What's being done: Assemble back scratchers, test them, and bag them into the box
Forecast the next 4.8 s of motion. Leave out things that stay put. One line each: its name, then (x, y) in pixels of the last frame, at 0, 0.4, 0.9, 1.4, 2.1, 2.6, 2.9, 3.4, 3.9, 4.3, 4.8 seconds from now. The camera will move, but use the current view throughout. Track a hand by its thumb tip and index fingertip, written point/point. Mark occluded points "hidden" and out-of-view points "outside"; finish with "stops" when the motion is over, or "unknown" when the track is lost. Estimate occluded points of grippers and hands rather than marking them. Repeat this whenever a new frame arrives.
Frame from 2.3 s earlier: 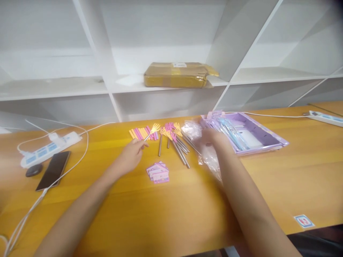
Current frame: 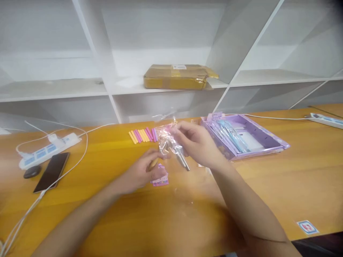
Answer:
yellow-handled telescopic back scratcher: (160, 153) (156, 139) (153, 140) (167, 142) (170, 146) (170, 146) (171, 142) (168, 147) (162, 148) (146, 138) (134, 145)
clear plastic bag: (173, 146) (159, 144) (154, 138) (103, 123) (74, 142) (76, 137) (93, 133) (95, 131) (107, 135) (86, 126) (95, 135)
left hand: (165, 169)/(169, 158) (161, 158)/(161, 163) (161, 157)/(158, 165) (120, 132)/(125, 136) (135, 138)/(134, 143) (125, 134)/(125, 140) (127, 133)/(129, 139) (132, 137)/(131, 141) (144, 144)/(145, 141) (129, 134)/(129, 135) (143, 142)/(143, 142)
right hand: (171, 129)/(177, 141) (171, 128)/(170, 142) (151, 141)/(155, 147) (156, 145)/(158, 142) (170, 147)/(166, 157) (171, 147)/(181, 159) (171, 143)/(180, 156) (168, 145)/(172, 158) (162, 146)/(156, 137) (164, 145)/(172, 155) (157, 153)/(159, 156)

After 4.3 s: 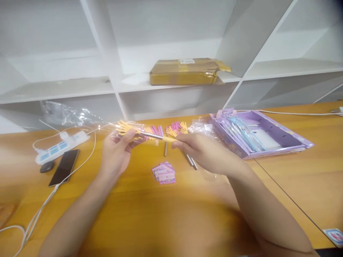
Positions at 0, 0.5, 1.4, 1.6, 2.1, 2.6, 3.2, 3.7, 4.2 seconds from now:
yellow-handled telescopic back scratcher: (153, 136) (141, 142) (128, 137) (129, 134) (127, 130) (134, 131) (133, 130) (143, 155) (151, 177)
clear plastic bag: (94, 124) (103, 132) (122, 134) (124, 132) (123, 126) (129, 126) (123, 120) (139, 149) (148, 166)
left hand: (136, 131)/(136, 132) (149, 139)/(150, 139) (152, 141)/(155, 142) (154, 141)/(156, 143) (149, 137)/(152, 143) (157, 145)/(159, 147) (164, 158)/(163, 154) (159, 184)/(159, 177) (159, 213)/(153, 216)
right hand: (172, 142)/(179, 153) (164, 151)/(166, 154) (157, 149)/(161, 140) (155, 152)/(159, 143) (166, 152)/(161, 144) (160, 153)/(162, 152) (160, 153)/(165, 147) (157, 181)/(157, 191) (158, 209)/(160, 214)

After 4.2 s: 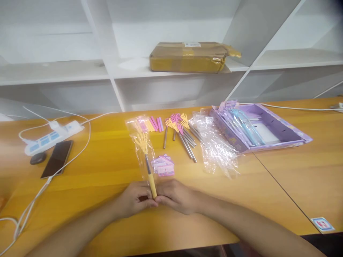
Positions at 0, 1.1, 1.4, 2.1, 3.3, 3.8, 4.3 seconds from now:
yellow-handled telescopic back scratcher: (149, 170) (152, 167) (151, 164) (141, 186) (152, 233) (149, 234) (150, 235)
clear plastic bag: (146, 158) (151, 161) (150, 159) (139, 180) (151, 224) stops
pink label card: hidden hidden hidden (164, 166) (163, 165) (151, 161) (143, 166)
left hand: (157, 205)/(151, 207) (154, 198)/(157, 205) (153, 191)/(155, 199) (129, 153)/(129, 145) (143, 168)/(139, 167) (141, 164)/(141, 168) (144, 168)/(142, 166)
right hand: (157, 201)/(158, 205) (160, 196)/(160, 207) (159, 189)/(158, 197) (154, 212)/(158, 213) (169, 164)/(166, 166) (153, 163)/(154, 160) (149, 168)/(148, 165)

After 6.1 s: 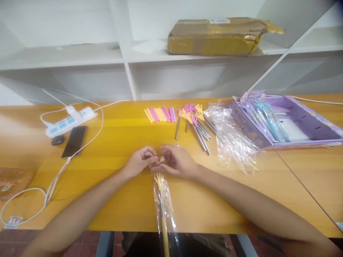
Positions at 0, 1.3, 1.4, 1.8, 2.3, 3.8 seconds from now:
yellow-handled telescopic back scratcher: (163, 214) (160, 209) (158, 208) (154, 203) (153, 209) (178, 198)
clear plastic bag: (163, 208) (160, 202) (159, 201) (154, 196) (153, 202) (176, 193)
pink label card: (157, 166) (160, 158) (161, 158) (159, 154) (158, 161) (162, 151)
right hand: (160, 165)/(160, 149) (165, 162)/(164, 162) (166, 162)/(166, 161) (168, 162)/(163, 159) (168, 167)/(165, 166) (172, 151)/(176, 157)

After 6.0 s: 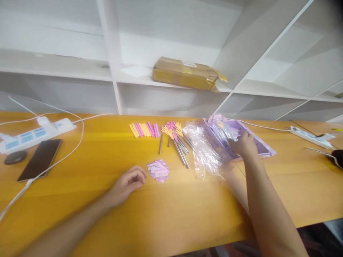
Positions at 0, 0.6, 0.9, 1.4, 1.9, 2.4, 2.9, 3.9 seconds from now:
metal rod with yellow claw: hidden hidden hidden hidden hidden (177, 149) (192, 140) (272, 154)
yellow handle sleeve: (133, 131) (133, 131) (133, 131) (133, 131) (133, 131) (134, 132) (131, 128) (156, 161)
left hand: (141, 183)/(142, 186) (136, 184)/(132, 184) (140, 180)/(134, 181) (132, 167)/(131, 171) (138, 137)/(131, 124) (140, 140)/(133, 124) (135, 129)/(128, 120) (146, 160)/(137, 166)
right hand: (231, 134)/(236, 132) (198, 145)/(196, 145) (182, 152)/(186, 153) (179, 154)/(181, 155) (177, 156)/(180, 157) (176, 153)/(180, 156) (184, 150)/(184, 151) (239, 143)/(229, 160)

